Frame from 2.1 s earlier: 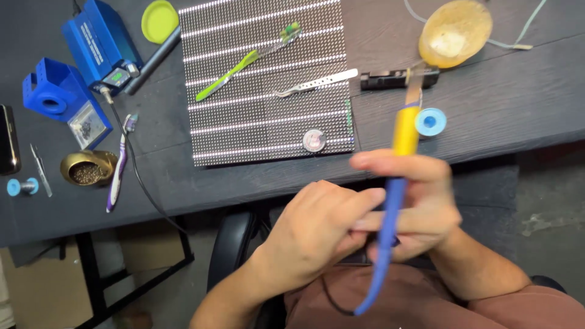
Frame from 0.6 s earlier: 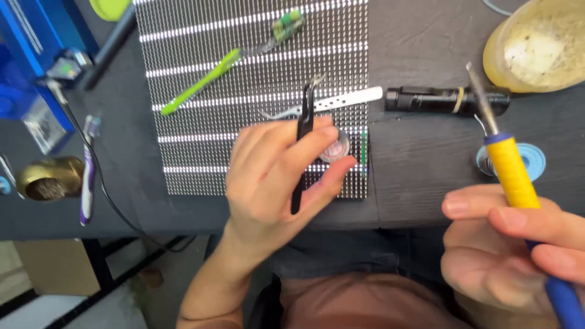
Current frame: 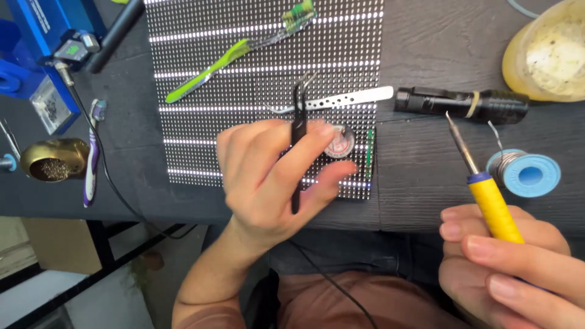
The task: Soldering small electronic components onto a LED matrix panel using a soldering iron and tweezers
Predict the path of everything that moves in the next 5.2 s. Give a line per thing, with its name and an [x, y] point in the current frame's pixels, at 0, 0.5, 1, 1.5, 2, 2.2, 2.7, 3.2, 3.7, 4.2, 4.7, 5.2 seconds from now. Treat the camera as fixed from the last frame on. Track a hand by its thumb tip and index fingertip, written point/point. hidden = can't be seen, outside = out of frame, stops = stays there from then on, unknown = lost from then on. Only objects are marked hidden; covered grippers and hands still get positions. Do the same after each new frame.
yellow and blue soldering iron: [503, 228] [471, 237] [473, 233] [475, 233] [483, 230] [528, 223] [535, 241] [530, 217] [507, 192] [481, 202] [445, 250] [424, 249]
black curved tweezers: [298, 144] [290, 246] [329, 235] [344, 224] [325, 255] [318, 247] [299, 225] [301, 192] [299, 182] [284, 183] [288, 186] [290, 189]
left hand: [342, 170]/[325, 136] [319, 249]/[333, 212] [349, 225]/[341, 210] [370, 201]/[356, 198] [362, 235]/[340, 232] outside/[372, 320] [298, 269]/[314, 263] [326, 186]/[319, 179] [326, 175]/[318, 174] [313, 176]/[302, 177] [318, 179]/[305, 177] [319, 181]/[306, 180]
right hand: [518, 327]/[477, 244] [505, 324]/[463, 277] outside/[474, 279] outside/[474, 279] outside/[479, 275] [458, 314]/[454, 249] outside/[482, 279] [418, 271]/[458, 257] [403, 224]/[422, 221] [411, 247]/[437, 246] outside/[451, 296] outside/[439, 291]

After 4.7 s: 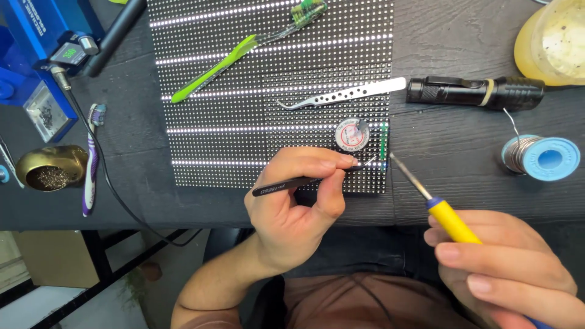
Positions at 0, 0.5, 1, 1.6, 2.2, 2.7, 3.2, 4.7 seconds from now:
yellow and blue soldering iron: [468, 239] [449, 239] [451, 239] [465, 236] [453, 240] [463, 246] [509, 235] outside
black curved tweezers: [309, 180] [311, 183] [312, 183] [315, 184] [313, 187] [310, 189] [290, 218] [312, 189]
left hand: [339, 172]/[327, 170] [340, 174]/[328, 172] [341, 175]/[330, 173] [342, 175]/[332, 173] [342, 178]/[331, 176] [337, 178]/[328, 177] [308, 217]/[305, 213] [325, 201]/[326, 201]
right hand: outside/[476, 287] [508, 326]/[467, 281] [512, 326]/[469, 283] outside/[476, 286] outside/[470, 283] outside/[479, 295] [529, 322]/[495, 244] outside

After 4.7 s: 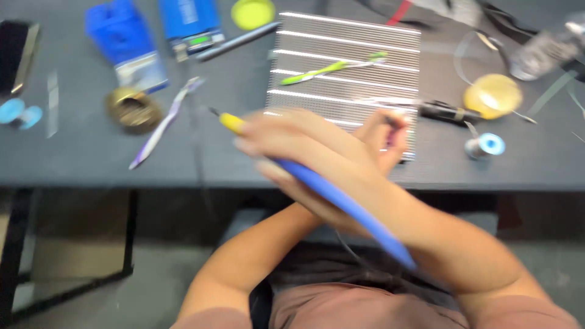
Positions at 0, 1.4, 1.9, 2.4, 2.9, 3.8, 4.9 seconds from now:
yellow and blue soldering iron: [267, 148] [497, 89] [496, 92] [526, 137] [490, 157] [472, 166] [459, 174]
black curved tweezers: [391, 123] [440, 96] [441, 96] [443, 103] [449, 107] [456, 106] [467, 111]
left hand: [396, 133]/[402, 128] [451, 98]/[450, 94] [450, 98]/[449, 93] [451, 103]/[452, 100] [453, 108]/[454, 102] [456, 109]/[457, 101] [468, 113]/[464, 109]
right hand: [281, 166]/[253, 146] [458, 106]/[459, 104] [458, 108]/[460, 110] [518, 153]/[523, 147] [492, 169]/[487, 162] [471, 180]/[468, 161] [465, 187]/[452, 170]

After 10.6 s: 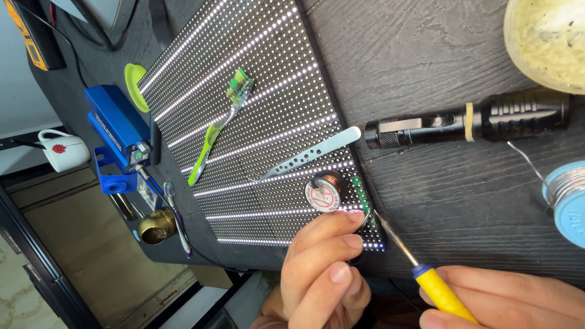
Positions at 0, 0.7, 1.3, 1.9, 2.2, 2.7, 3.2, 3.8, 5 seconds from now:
yellow and blue soldering iron: [459, 311] [458, 310] [459, 309] [461, 310] [461, 309] [464, 311] [460, 316] [444, 313] [461, 310]
black curved tweezers: [347, 258] [348, 258] [347, 258] [348, 259] [348, 259] [346, 284] [318, 281] [320, 269] [329, 266]
left hand: [349, 286]/[336, 270] [348, 285]/[336, 272] [347, 285]/[333, 275] [348, 288]/[336, 276] [347, 288]/[337, 276] [348, 290]/[338, 278] [318, 289]/[302, 273] [291, 290]/[281, 275] [292, 298]/[286, 274]
right hand: outside/[430, 317] outside/[430, 317] outside/[431, 316] outside/[431, 315] outside/[431, 315] outside/[430, 316] outside/[420, 328] outside/[413, 324] outside/[423, 328]

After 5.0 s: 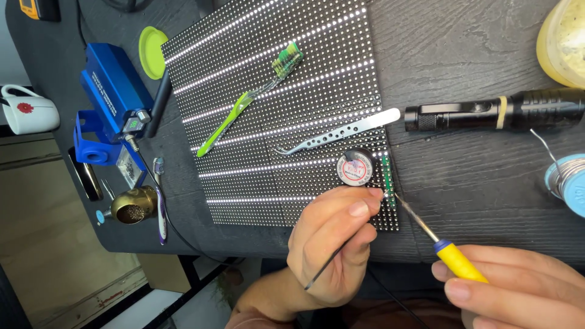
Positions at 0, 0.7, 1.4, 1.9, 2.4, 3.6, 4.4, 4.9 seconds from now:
yellow and blue soldering iron: [474, 277] [476, 280] outside outside outside [265, 252] [275, 248] [274, 248]
black curved tweezers: [344, 245] [330, 231] [264, 142] [263, 150] stops
blue spool of solder wire: [569, 185] [569, 185] [569, 185] [569, 185] [530, 242] [500, 238] stops
left hand: [363, 235]/[362, 212] [339, 267]/[332, 223] [231, 284]/[218, 293] outside outside [244, 280]/[253, 276] [251, 270]/[301, 247] [247, 271]/[299, 251]
right hand: outside/[446, 288] outside/[466, 277] outside unknown

